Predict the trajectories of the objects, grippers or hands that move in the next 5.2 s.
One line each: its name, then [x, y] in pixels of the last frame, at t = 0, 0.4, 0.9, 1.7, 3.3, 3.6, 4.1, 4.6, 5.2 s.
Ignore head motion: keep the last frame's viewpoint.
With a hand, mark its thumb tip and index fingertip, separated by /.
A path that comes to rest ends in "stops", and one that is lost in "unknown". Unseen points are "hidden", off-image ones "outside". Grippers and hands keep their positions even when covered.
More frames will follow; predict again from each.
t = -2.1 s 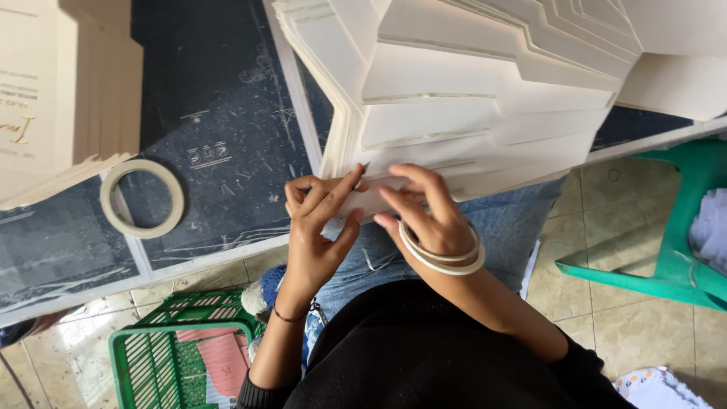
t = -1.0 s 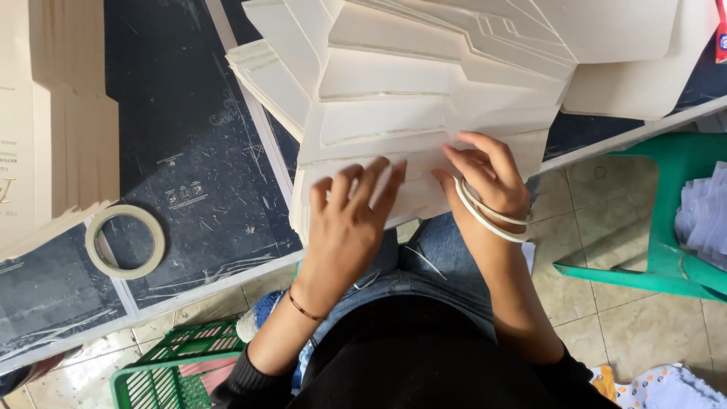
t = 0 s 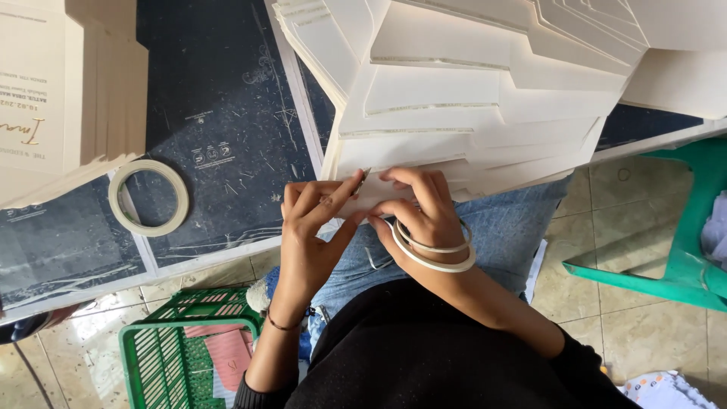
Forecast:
thin white double-sided tape rolls: [435, 247] [543, 209] [572, 224] [518, 224] [528, 219] [527, 218] [508, 225] [513, 219] [519, 218]
small metal cutter blade: [365, 177] [368, 188] [483, 141] hidden hidden outside [247, 93] [294, 119] hidden
fanned bunch of cream die-cut card sheets: [500, 62] [510, 60] [520, 57] [524, 25] [567, 8] [555, 9] [525, 24] outside outside
left hand: [360, 212]/[357, 170] [363, 210]/[366, 181] [458, 168]/[477, 139] [442, 172]/[466, 148] unknown
right hand: [374, 212]/[378, 211] [482, 173]/[498, 177] [510, 159]/[530, 168] [468, 170]/[478, 175] [486, 162]/[491, 157] [483, 166]/[492, 158] [431, 183]/[456, 154] [447, 149]/[454, 147] [477, 145]/[479, 130]

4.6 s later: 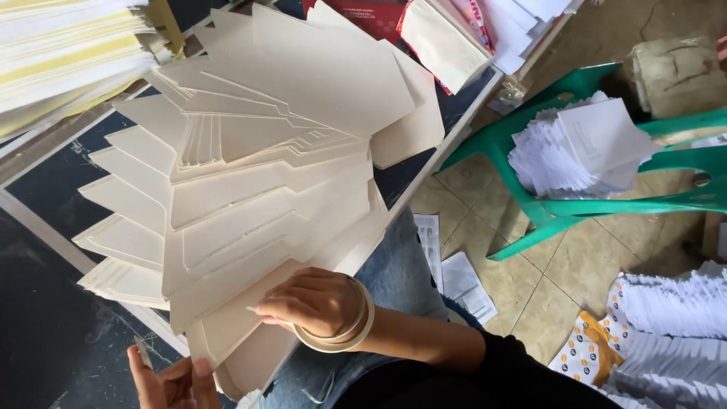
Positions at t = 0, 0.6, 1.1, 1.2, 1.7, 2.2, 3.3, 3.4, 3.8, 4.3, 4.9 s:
thin white double-sided tape rolls: [338, 320] [336, 321] [371, 265] [349, 280] [334, 340] [330, 347] [397, 280] [392, 279] [374, 269] [345, 266] [354, 297]
small metal cutter blade: [143, 352] hidden hidden hidden [198, 374] [215, 341] [318, 256] [298, 254] [264, 248] [260, 275] [293, 252]
fanned bunch of cream die-cut card sheets: [278, 153] [266, 171] [253, 152] [258, 154] [263, 211] [270, 195] [270, 195] [270, 195] [270, 195] [273, 170] [277, 180]
left hand: [201, 360]/[130, 351] [232, 374]/[159, 363] [258, 378]/[186, 376] [265, 369]/[192, 369] [233, 383]/[170, 374] [259, 368]/[198, 348] [326, 286]/[306, 266] [313, 282]/[288, 260] [322, 305]/[249, 256] [309, 303]/[243, 278] [334, 291]/[285, 255]
right hand: [261, 306]/[258, 307] [274, 294]/[267, 285] [319, 216]/[338, 215] [304, 241]/[309, 237] [272, 344]/[268, 341] [268, 362]/[266, 360] [337, 259]/[343, 263] [329, 257]/[338, 260] [309, 260]/[320, 256] [295, 264]/[290, 252] [300, 276]/[300, 278]

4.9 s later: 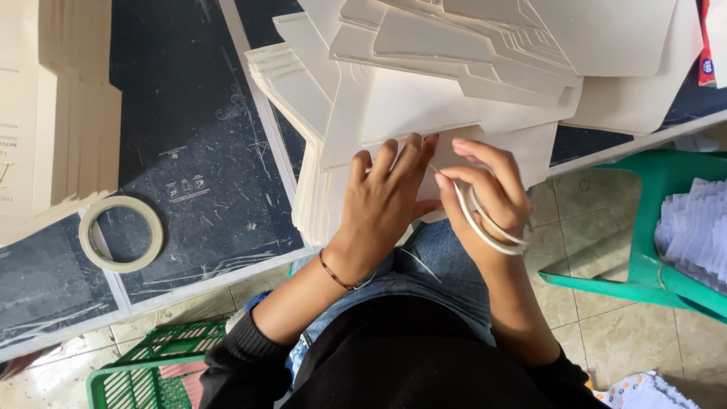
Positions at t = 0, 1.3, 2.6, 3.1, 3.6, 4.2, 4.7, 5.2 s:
thin white double-sided tape rolls: [491, 222] [503, 206] [425, 255] [415, 265] [498, 225] [499, 226] [587, 182] [496, 206]
small metal cutter blade: [435, 142] [356, 196] [334, 196] [336, 197] [389, 176] [405, 146] [275, 126] [388, 156]
fanned bunch of cream die-cut card sheets: [488, 40] [488, 40] [488, 40] [488, 40] [474, 60] [469, 58] [565, 44] [471, 49]
left hand: [446, 204]/[429, 140] [330, 211]/[350, 189] [324, 225]/[329, 190] [332, 232]/[329, 191] [366, 209]/[384, 177] [349, 170]/[394, 147] [331, 172]/[274, 140] [409, 209]/[376, 156]
right hand: [446, 168]/[446, 170] [445, 175]/[458, 178] [364, 231]/[366, 227] [360, 231]/[361, 224] [440, 195]/[457, 199] [426, 187]/[455, 180] [577, 95]/[601, 130] [425, 175]/[441, 161]

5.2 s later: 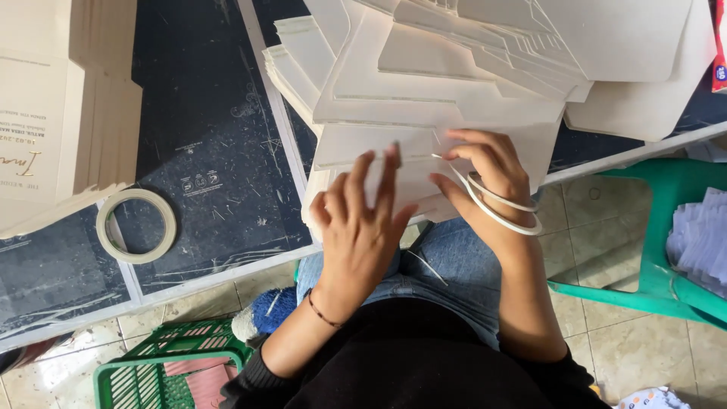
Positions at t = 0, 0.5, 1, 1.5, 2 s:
thin white double-sided tape rolls: [503, 204] [492, 230] [404, 241] [496, 217] [508, 217]
small metal cutter blade: [396, 155] [427, 152] [330, 168] [334, 172] [422, 160]
left hand: [417, 207]/[385, 154] [429, 197]/[420, 145] [328, 210]/[321, 162] [335, 215]/[324, 166] [417, 205]/[415, 154]
right hand: [433, 173]/[449, 159] [440, 184]/[437, 180] [345, 221]/[345, 218] [433, 192]/[445, 193] [450, 186]/[466, 190]

